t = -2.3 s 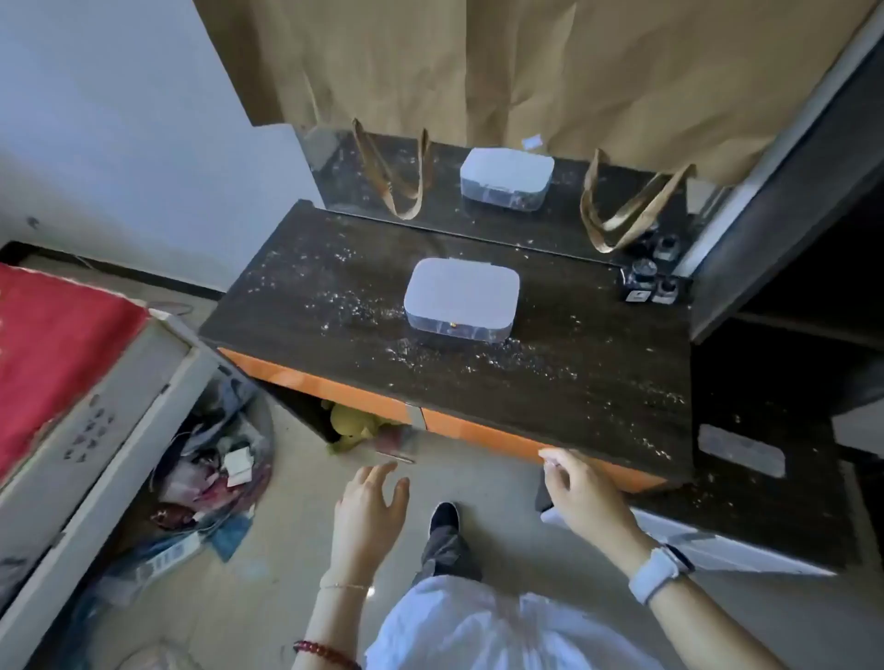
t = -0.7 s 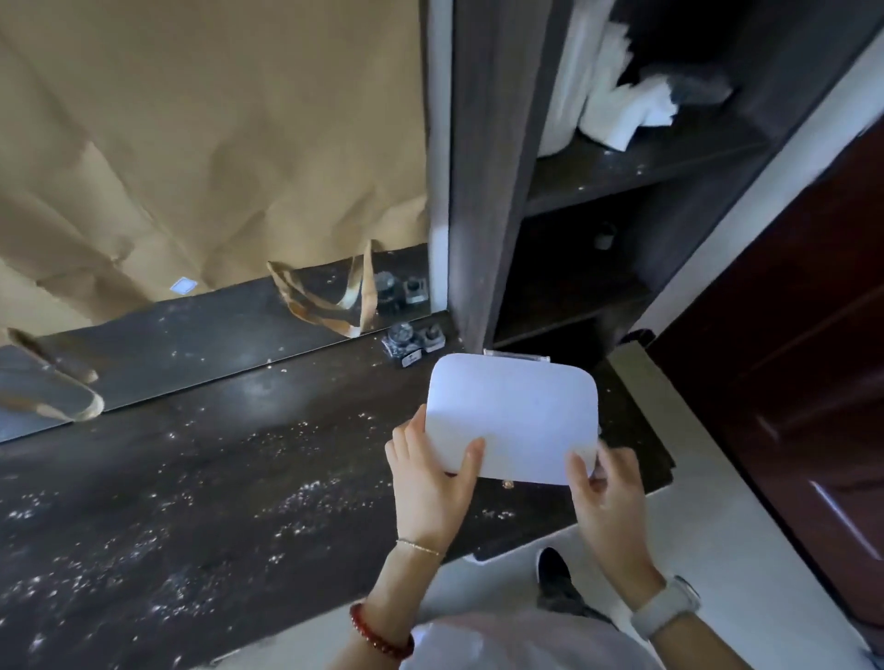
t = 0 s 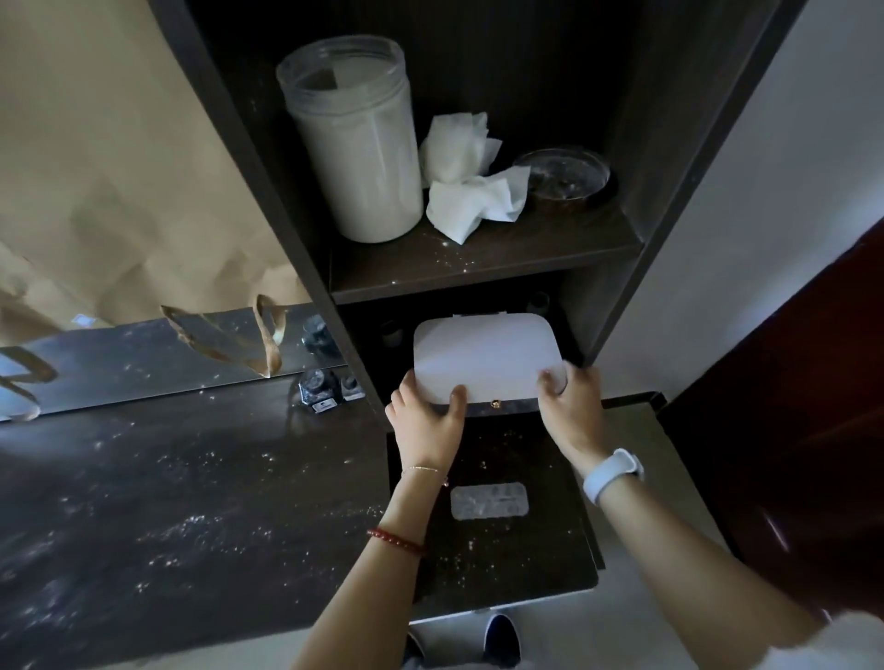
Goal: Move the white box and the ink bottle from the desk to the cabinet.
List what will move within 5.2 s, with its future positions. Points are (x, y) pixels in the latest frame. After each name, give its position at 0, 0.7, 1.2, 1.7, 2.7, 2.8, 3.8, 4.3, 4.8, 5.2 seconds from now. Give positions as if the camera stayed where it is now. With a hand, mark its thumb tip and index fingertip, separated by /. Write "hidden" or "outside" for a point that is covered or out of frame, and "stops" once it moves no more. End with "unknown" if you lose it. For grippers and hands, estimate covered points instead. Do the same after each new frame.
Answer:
white-lidded storage box: (488, 361) (467, 340) stops
large black ink bottle with label: (318, 391) (318, 391) (318, 391) (321, 390) (398, 443) (431, 418) (456, 340) (470, 319) stops
small clear bottle with black cap: (351, 387) (351, 387) (351, 387) (345, 411) (478, 425) (512, 403) (517, 335) (505, 317) stops
left hand: (458, 386)/(411, 368) (444, 416)/(415, 380) (274, 449)/(267, 423) (322, 405)/(309, 365) (413, 467)/(395, 412) (446, 441)/(424, 388) (470, 354)/(437, 311) (470, 338)/(440, 289) (452, 426)/(443, 363) (452, 425)/(442, 365)
right hand: (541, 369)/(550, 370) (517, 393)/(554, 351) (321, 434)/(322, 401) (348, 419)/(342, 403) (458, 436)/(479, 402) (489, 412)/(513, 383) (502, 347)/(526, 327) (502, 338)/(522, 311) (506, 494)/(507, 459) (512, 511)/(498, 471)

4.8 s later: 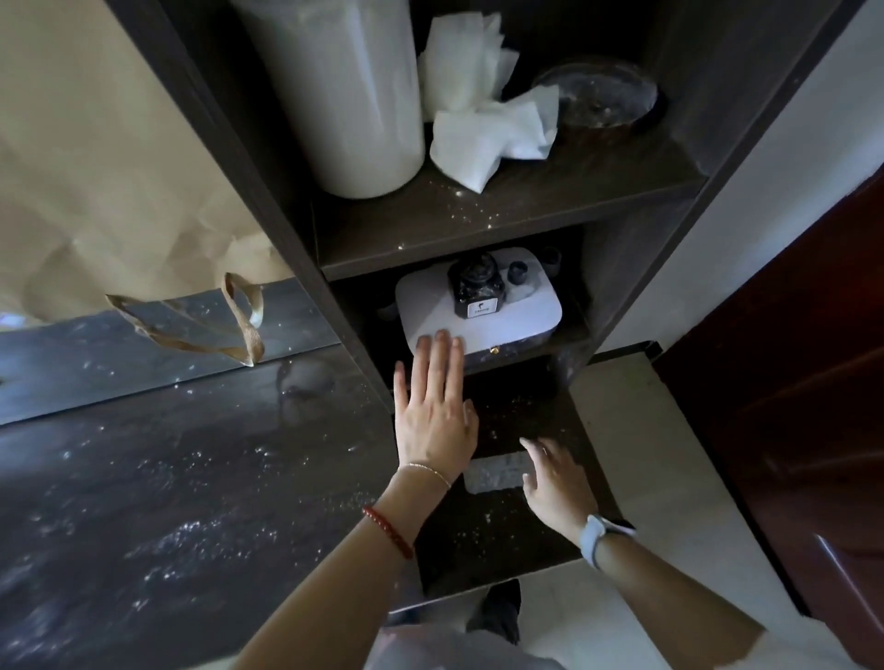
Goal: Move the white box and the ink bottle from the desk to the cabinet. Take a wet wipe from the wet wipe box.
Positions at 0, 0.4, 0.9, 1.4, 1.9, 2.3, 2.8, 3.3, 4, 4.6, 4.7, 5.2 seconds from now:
flat clear plastic case: (497, 472) (497, 472) (501, 460) (478, 363) (424, 320) (430, 321) (430, 321) hidden hidden hidden hidden hidden
left hand: (466, 406)/(452, 337) (465, 404)/(451, 339) (468, 404)/(451, 339) (395, 407)/(385, 384) (373, 350)/(328, 299) (376, 410)/(342, 362) (498, 550)/(495, 502) outside unknown
right hand: (525, 469)/(522, 431) (529, 482)/(510, 442) (519, 500)/(527, 460) (493, 406)/(520, 355) (435, 361)/(465, 341) (466, 411)/(474, 381) (614, 620)/(609, 602) outside unknown

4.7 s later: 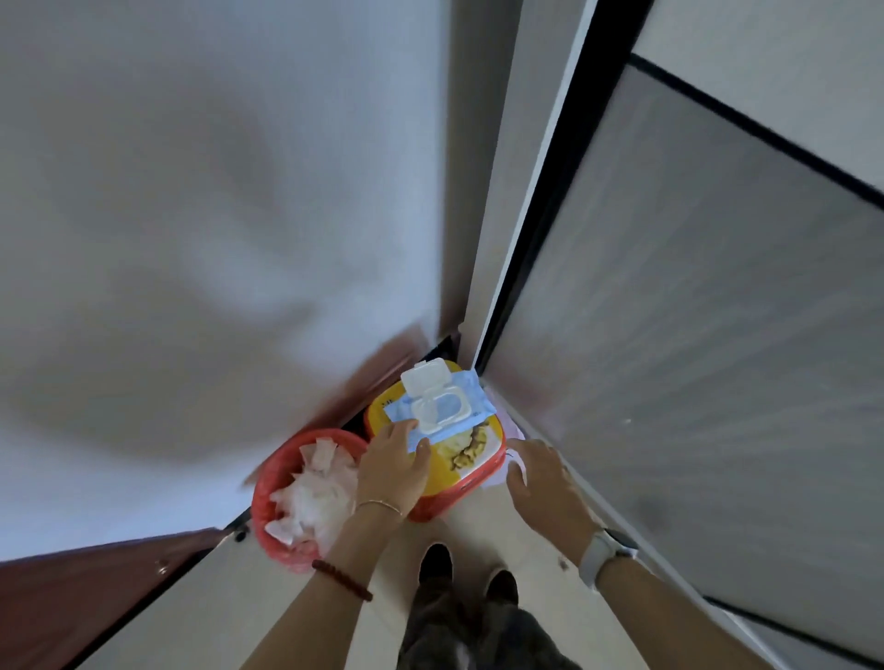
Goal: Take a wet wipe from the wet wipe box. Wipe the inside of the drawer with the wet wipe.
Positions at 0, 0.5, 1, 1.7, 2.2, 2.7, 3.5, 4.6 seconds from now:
white wet wipe: hidden hidden hidden (434, 410) (437, 372) (418, 339) outside hidden
left hand: (422, 439)/(414, 425) (434, 406)/(423, 413) (416, 411)/(414, 419) (414, 411)/(413, 421) (415, 411)/(417, 423) (415, 370)/(360, 331) outside unknown
right hand: (510, 465)/(504, 452) (458, 406)/(452, 404) (446, 411)/(440, 406) (446, 407)/(446, 406) (445, 348)/(444, 352) (403, 302)/(406, 310) outside unknown

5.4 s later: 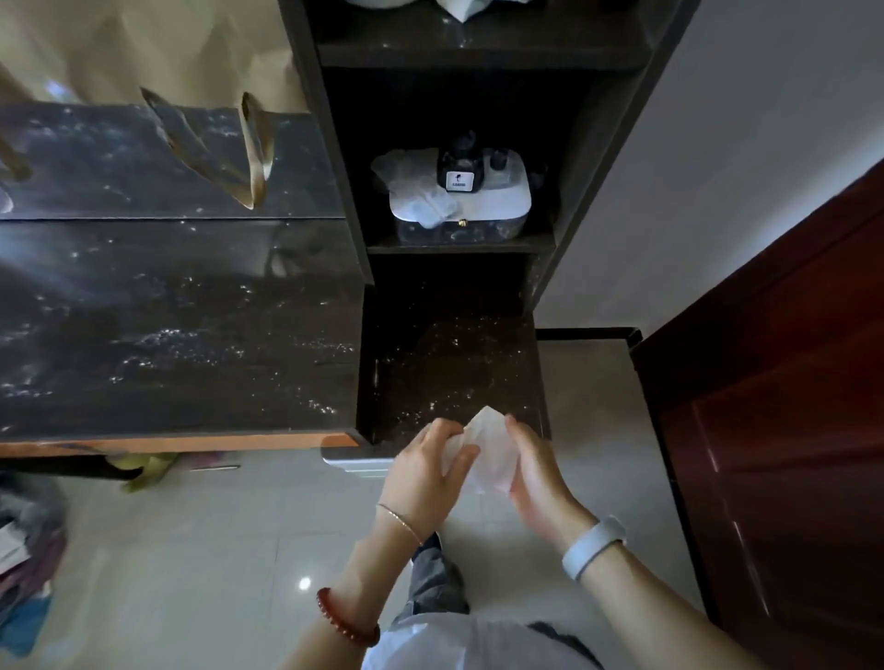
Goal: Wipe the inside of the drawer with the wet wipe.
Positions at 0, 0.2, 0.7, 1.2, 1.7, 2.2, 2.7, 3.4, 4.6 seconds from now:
white wet wipe: (485, 448) (475, 425) (533, 352) (499, 343) (516, 346) (522, 359) (507, 362) (491, 358) (471, 345)
left hand: (473, 443)/(462, 435) (487, 470)/(493, 440) (430, 406)/(419, 389) (431, 383)/(416, 357) (435, 381)/(418, 359) (432, 382)/(418, 358) (420, 389)/(415, 364) (423, 389)/(416, 367) (431, 363)/(420, 342)
right hand: (501, 416)/(478, 426) (489, 398)/(462, 407) (538, 363)/(533, 349) (478, 354)/(474, 333) (497, 360)/(501, 336) (504, 368)/(509, 346) (488, 368)/(492, 345) (473, 387)/(475, 361) (459, 366)/(448, 346)

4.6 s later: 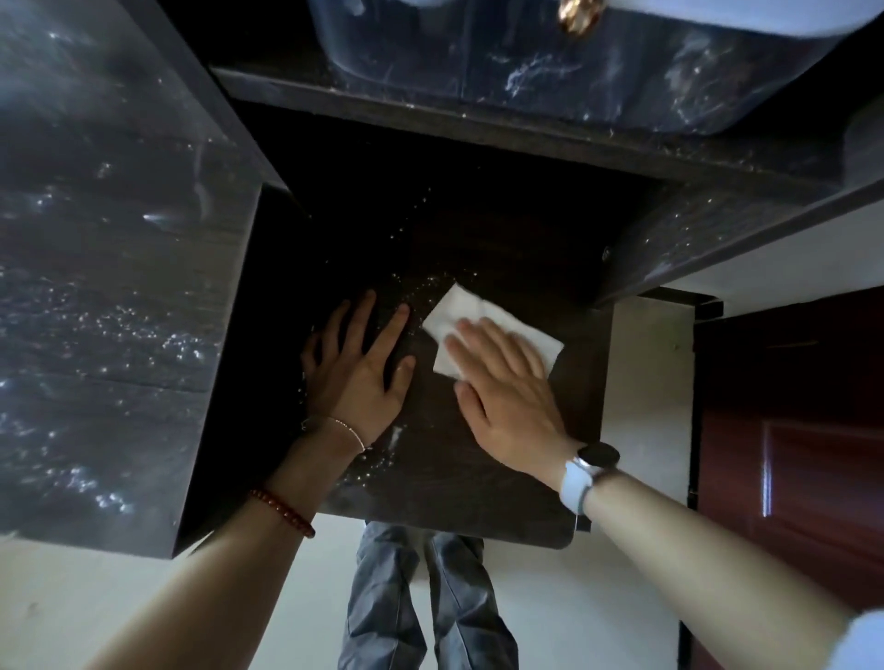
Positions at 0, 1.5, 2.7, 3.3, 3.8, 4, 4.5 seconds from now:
white wet wipe: (490, 337) (427, 196) (393, 302) (373, 336) (368, 349) (355, 422) (362, 367)
left hand: (410, 356)/(400, 306) (377, 354)/(368, 309) (348, 434)/(332, 391) (330, 540)/(322, 486) (292, 560)/(295, 500) (281, 567)/(292, 504) (285, 560)/(284, 499)
right hand: (460, 376)/(449, 327) (404, 197)/(392, 163) (364, 324)/(344, 281) (347, 363)/(318, 317) (338, 372)/(315, 323) (327, 463)/(295, 429) (331, 388)/(313, 341)

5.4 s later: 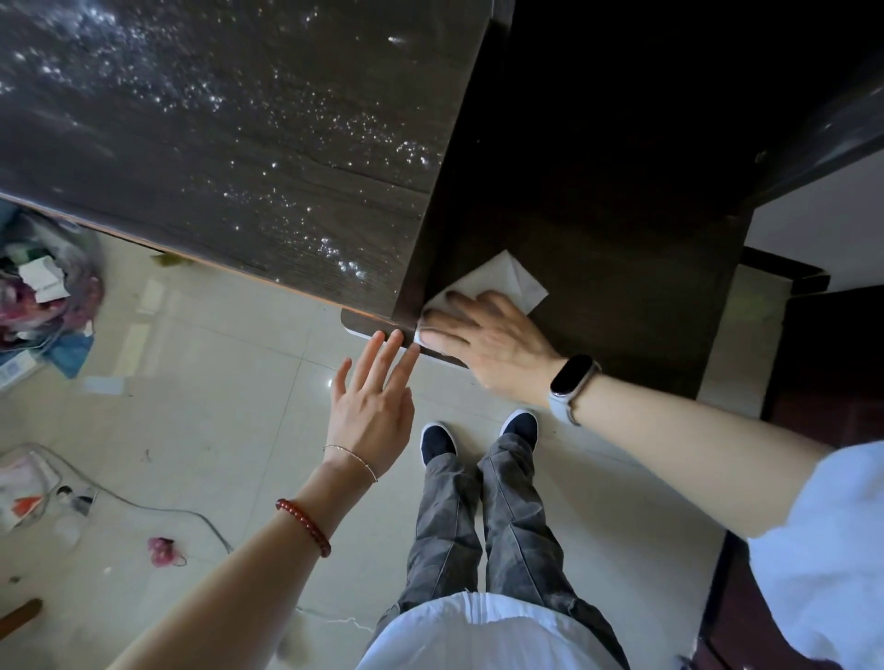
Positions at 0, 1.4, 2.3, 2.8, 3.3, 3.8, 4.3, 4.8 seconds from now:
white wet wipe: (482, 297) (563, 306) (454, 344) (415, 359) (361, 342) (365, 327) (467, 302) (495, 166)
left hand: (402, 389)/(412, 346) (403, 390)/(405, 344) (414, 390)/(430, 360) (431, 391)/(446, 349) (338, 323)/(326, 316) (380, 358)/(390, 328) (478, 337)/(480, 310) (513, 196)/(500, 152)
right hand: (478, 356)/(434, 332) (516, 328)/(514, 292) (498, 344)/(479, 332) (547, 360)/(561, 316) (544, 359)/(562, 310) (544, 360)/(562, 311) (569, 363)/(564, 314) (598, 330)/(581, 293)

